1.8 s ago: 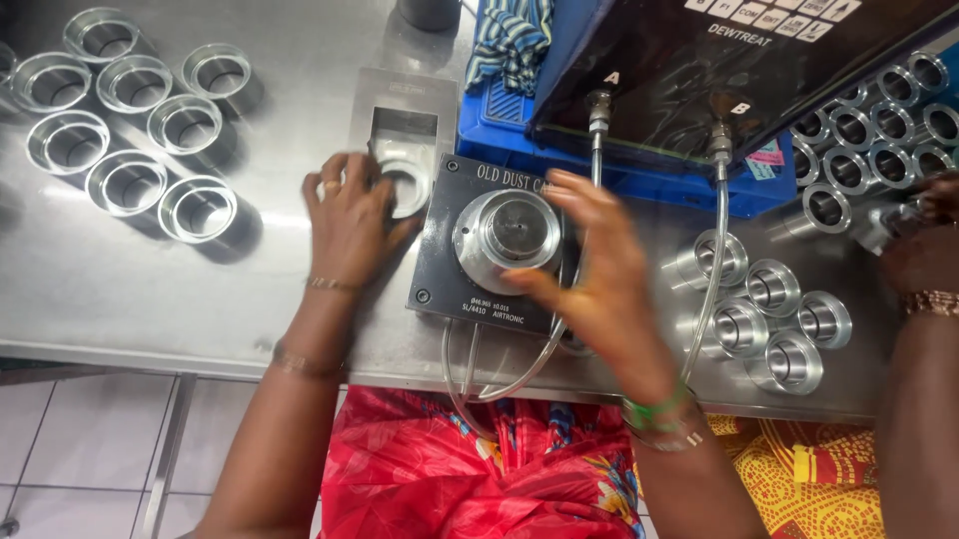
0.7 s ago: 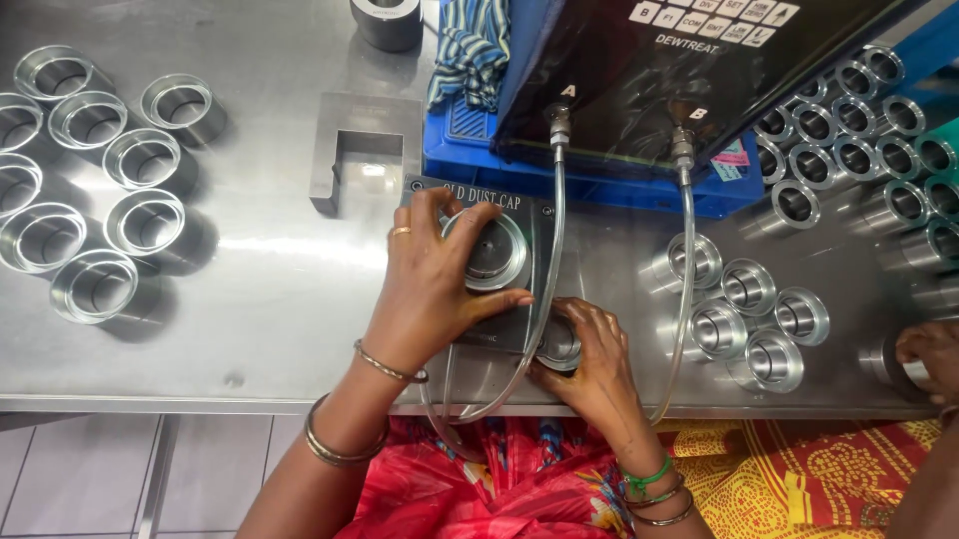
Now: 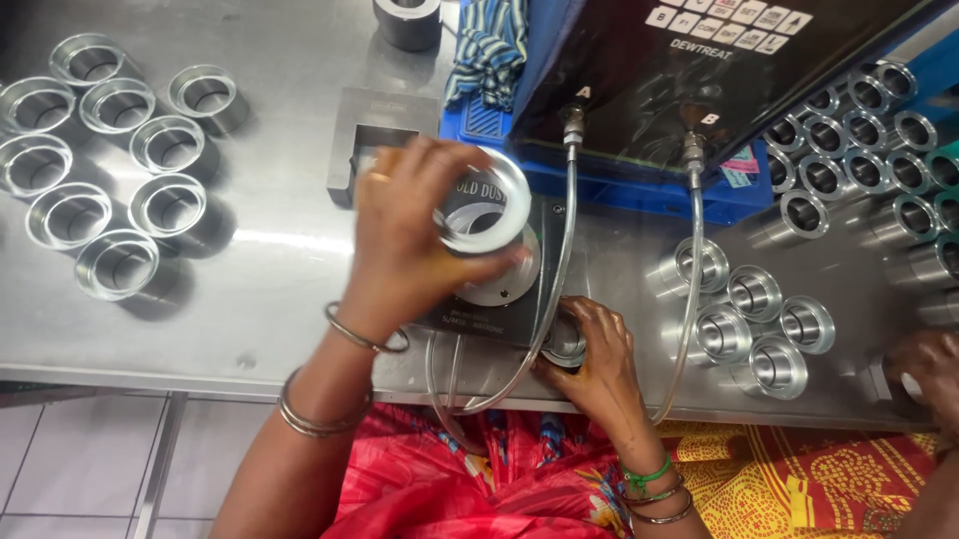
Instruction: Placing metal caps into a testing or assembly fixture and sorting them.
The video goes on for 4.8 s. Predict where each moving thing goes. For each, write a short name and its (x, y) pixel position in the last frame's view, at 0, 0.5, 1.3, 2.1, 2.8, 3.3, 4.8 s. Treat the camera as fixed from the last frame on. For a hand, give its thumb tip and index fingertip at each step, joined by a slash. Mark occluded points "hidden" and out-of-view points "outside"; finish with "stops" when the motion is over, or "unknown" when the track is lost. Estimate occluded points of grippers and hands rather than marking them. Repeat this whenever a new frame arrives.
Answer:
shiny metal cap: (479, 199) (378, 234) (383, 173) (219, 250) (234, 230) stops
shiny metal cap: (563, 338) (594, 330) (487, 242) (493, 244) (493, 244) (504, 242) (390, 165)
shiny metal cap: (722, 332) (722, 332) (722, 332) (709, 337) (662, 329) (658, 331) (516, 232)
left hand: (519, 259)/(486, 168) (408, 266)/(387, 237) (405, 216)/(384, 186) (270, 280)/(216, 270) (501, 286)/(479, 190) (549, 284)/(532, 203) (408, 209)/(388, 179)
right hand: (535, 361)/(564, 299) (571, 346)/(608, 294) (446, 283)/(479, 201) (658, 348)/(691, 327) (615, 350)/(665, 305) (612, 351)/(658, 305) (776, 285)/(748, 266)

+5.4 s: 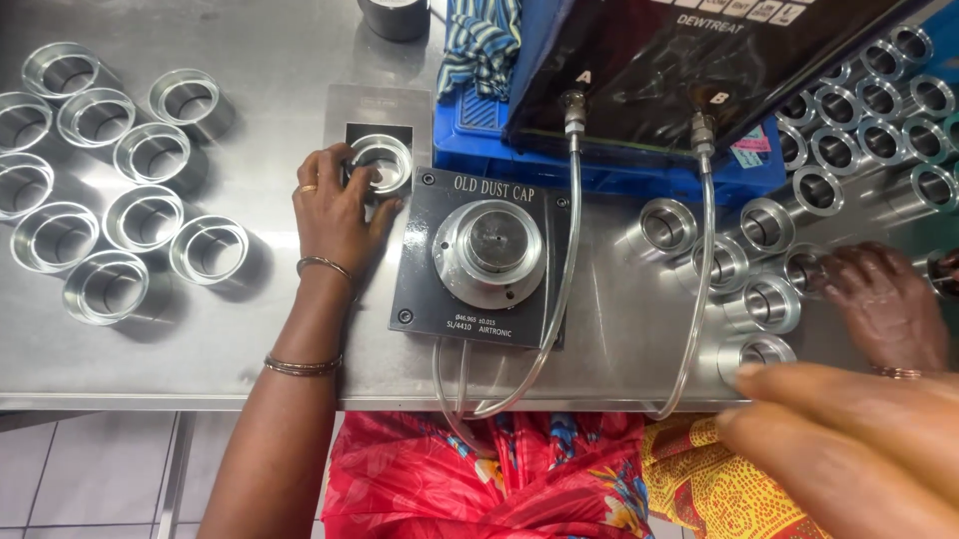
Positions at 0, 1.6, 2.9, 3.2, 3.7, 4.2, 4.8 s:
shiny metal cap: (379, 163) (384, 162) (266, 236) (266, 236) (266, 236) (266, 236) (228, 238)
shiny metal cap: (498, 241) (498, 241) (510, 251) (401, 174) (373, 216) (375, 170) (315, 237)
shiny metal cap: (719, 264) (719, 264) (663, 319) (662, 319) (770, 292) (495, 240) (494, 250)
left hand: (396, 210)/(376, 180) (402, 207)/(381, 188) (542, 303)/(524, 208) (470, 230)/(413, 157) (402, 256)/(391, 231) (401, 211)/(379, 181) (354, 262)/(315, 234)

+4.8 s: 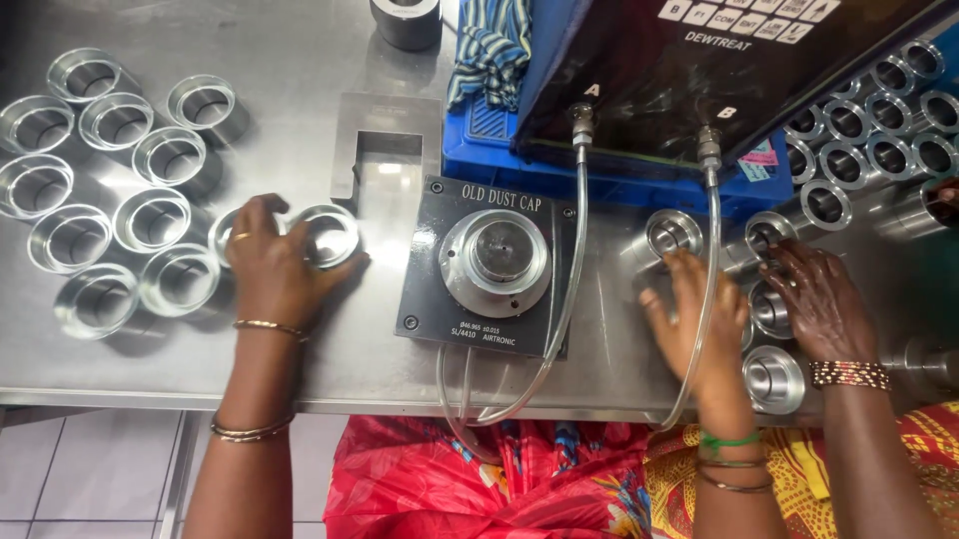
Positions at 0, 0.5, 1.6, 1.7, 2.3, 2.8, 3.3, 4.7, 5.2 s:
shiny metal cap: (240, 237) (148, 235) stops
shiny metal cap: (324, 237) (212, 189) stops
shiny metal cap: (502, 252) (502, 252) (371, 175) (360, 194) (378, 196) (381, 169) (240, 257) (205, 269) (205, 269)
shiny metal cap: (673, 235) (653, 296) (648, 302) (649, 303) (652, 273) (492, 240) (497, 246) (350, 237) (375, 182)
shiny metal cap: hidden hidden hidden hidden hidden (714, 318) (709, 321) (703, 328) (594, 259)
left hand: (362, 262)/(324, 234) (357, 251)/(320, 204) (433, 216)/(382, 158) (409, 217)/(362, 180) (400, 231)/(389, 204) (396, 216)/(378, 196) (343, 270)/(318, 246) (389, 252)/(347, 229) (391, 229)/(368, 191)
right hand: (659, 285)/(683, 253) (614, 318)/(664, 283) (611, 321)/(662, 290) (614, 321)/(663, 297) (615, 291)/(689, 255) (466, 287)/(515, 211) (666, 344)/(697, 329) (675, 327)/(721, 310) (710, 300)/(718, 254)

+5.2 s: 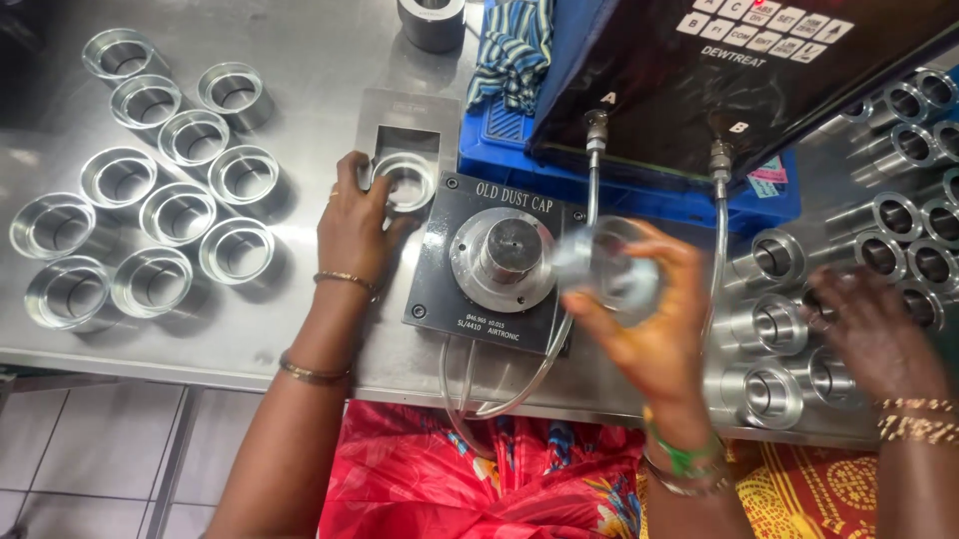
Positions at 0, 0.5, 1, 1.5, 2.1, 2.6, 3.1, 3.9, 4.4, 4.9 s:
shiny metal cap: (243, 174) (243, 174) (243, 174) (164, 161) (140, 145) stops
shiny metal cap: (402, 181) (398, 172) (304, 220) (224, 192) (181, 171) stops
shiny metal cap: (611, 269) (513, 247) (504, 242) (504, 242) (516, 248) (510, 249) (506, 207) (395, 190) (398, 167) (383, 181)
shiny metal cap: (773, 394) (773, 394) (721, 375) (689, 375) (647, 354) (671, 341) (670, 344) (758, 359) (542, 240) (512, 244)
left hand: (414, 228)/(395, 189) (409, 218)/(387, 190) (349, 254)/(293, 220) (273, 218)/(213, 207) (558, 318)/(534, 216) (530, 318)/(505, 206) (531, 274)/(495, 187) (413, 237)/(396, 193) (408, 213)/(385, 171) (416, 221)/(384, 198)
right hand: (724, 317)/(735, 272) (791, 345)/(754, 317) (697, 355)/(717, 345) (647, 367)/(665, 353) (620, 353)/(631, 339) (628, 359)/(679, 324) (622, 363)/(687, 325) (704, 358)/(778, 331) (486, 275)/(546, 190) (598, 250)/(645, 204)

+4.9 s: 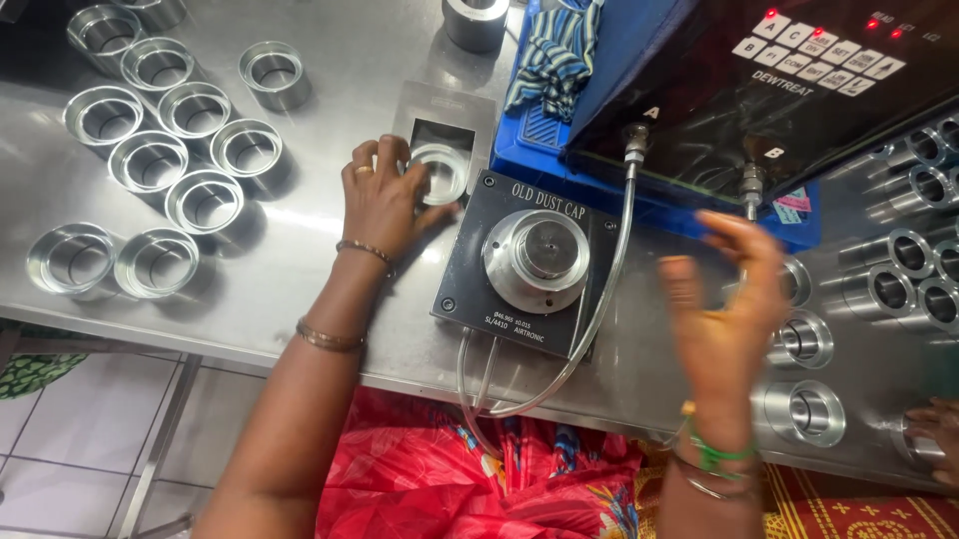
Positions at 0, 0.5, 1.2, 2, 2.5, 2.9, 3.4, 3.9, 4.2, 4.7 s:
shiny metal cap: (204, 201) (209, 201) (232, 210) stops
shiny metal cap: (436, 174) (287, 211) (300, 188) (300, 188) (300, 188) (300, 188) (300, 188) (300, 188) (282, 179) (247, 151)
shiny metal cap: (547, 249) (547, 249) (557, 251) (559, 189) (430, 216) (439, 193) (447, 181) (394, 232) (314, 225) (242, 207)
shiny metal cap: (742, 342) (734, 345) (697, 350) (696, 348) (831, 350) (585, 243) (557, 258) stops
shiny metal cap: hidden hidden (788, 335) (788, 335) (788, 335) (788, 335) (788, 335) (711, 363) (706, 364) (705, 372)
left hand: (457, 217)/(427, 190) (328, 236)/(277, 218) (588, 315)/(575, 197) (600, 262)/(577, 157) (457, 250)/(437, 220) (454, 238)/(431, 194) (455, 222)/(433, 169) (423, 261)/(387, 236) (351, 253)/(294, 232) (277, 227)/(245, 215)
right hand: (659, 267)/(707, 226) (687, 364)/(724, 358) (794, 380)/(768, 345) (797, 379)/(771, 341) (791, 357)/(850, 360) (541, 278)/(605, 241) (736, 301)/(786, 279) (672, 372)/(720, 351) (661, 362)/(712, 338) (659, 363)/(709, 341)

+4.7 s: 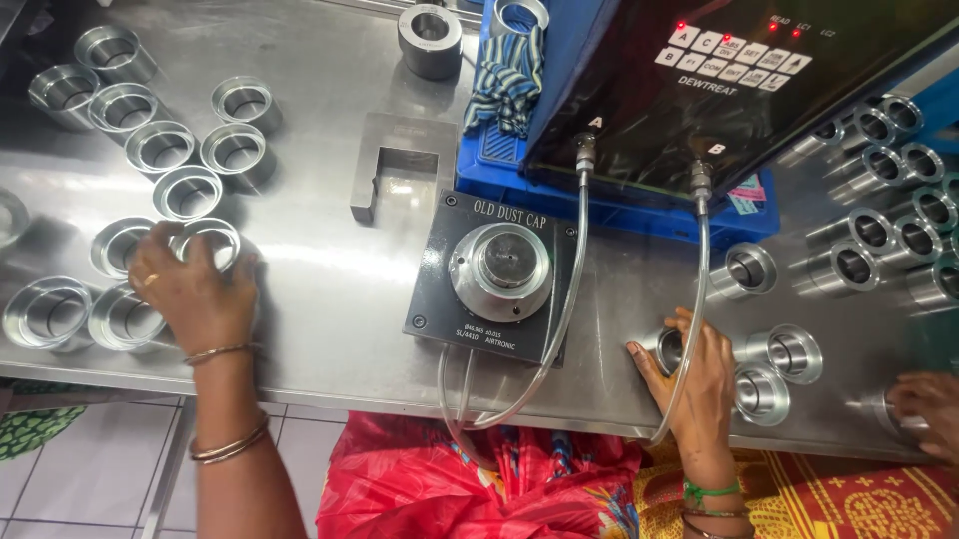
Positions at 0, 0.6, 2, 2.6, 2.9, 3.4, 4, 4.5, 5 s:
shiny metal cap: (506, 260) (521, 254) (520, 258) (519, 253) (517, 258) (385, 172) (403, 189) (404, 172) (402, 176)
shiny metal cap: (673, 350) (677, 341) (679, 342) (679, 339) (678, 342) (682, 343) (731, 328) (513, 239) (495, 247)
left hand: (247, 262)/(213, 255) (569, 290)/(527, 212) (553, 303)/(521, 216) (534, 302)/(526, 222) (544, 301)/(524, 221) (424, 203)/(388, 171) (422, 219)/(404, 193) (426, 212)/(401, 176) (421, 211)/(391, 185)
right hand: (630, 348)/(674, 320) (638, 339)/(676, 314) (641, 338)/(673, 312) (639, 342)/(679, 310) (635, 346)/(696, 315) (636, 346)/(695, 312) (676, 331)/(742, 308) (473, 264)/(517, 203) (457, 276)/(489, 215)

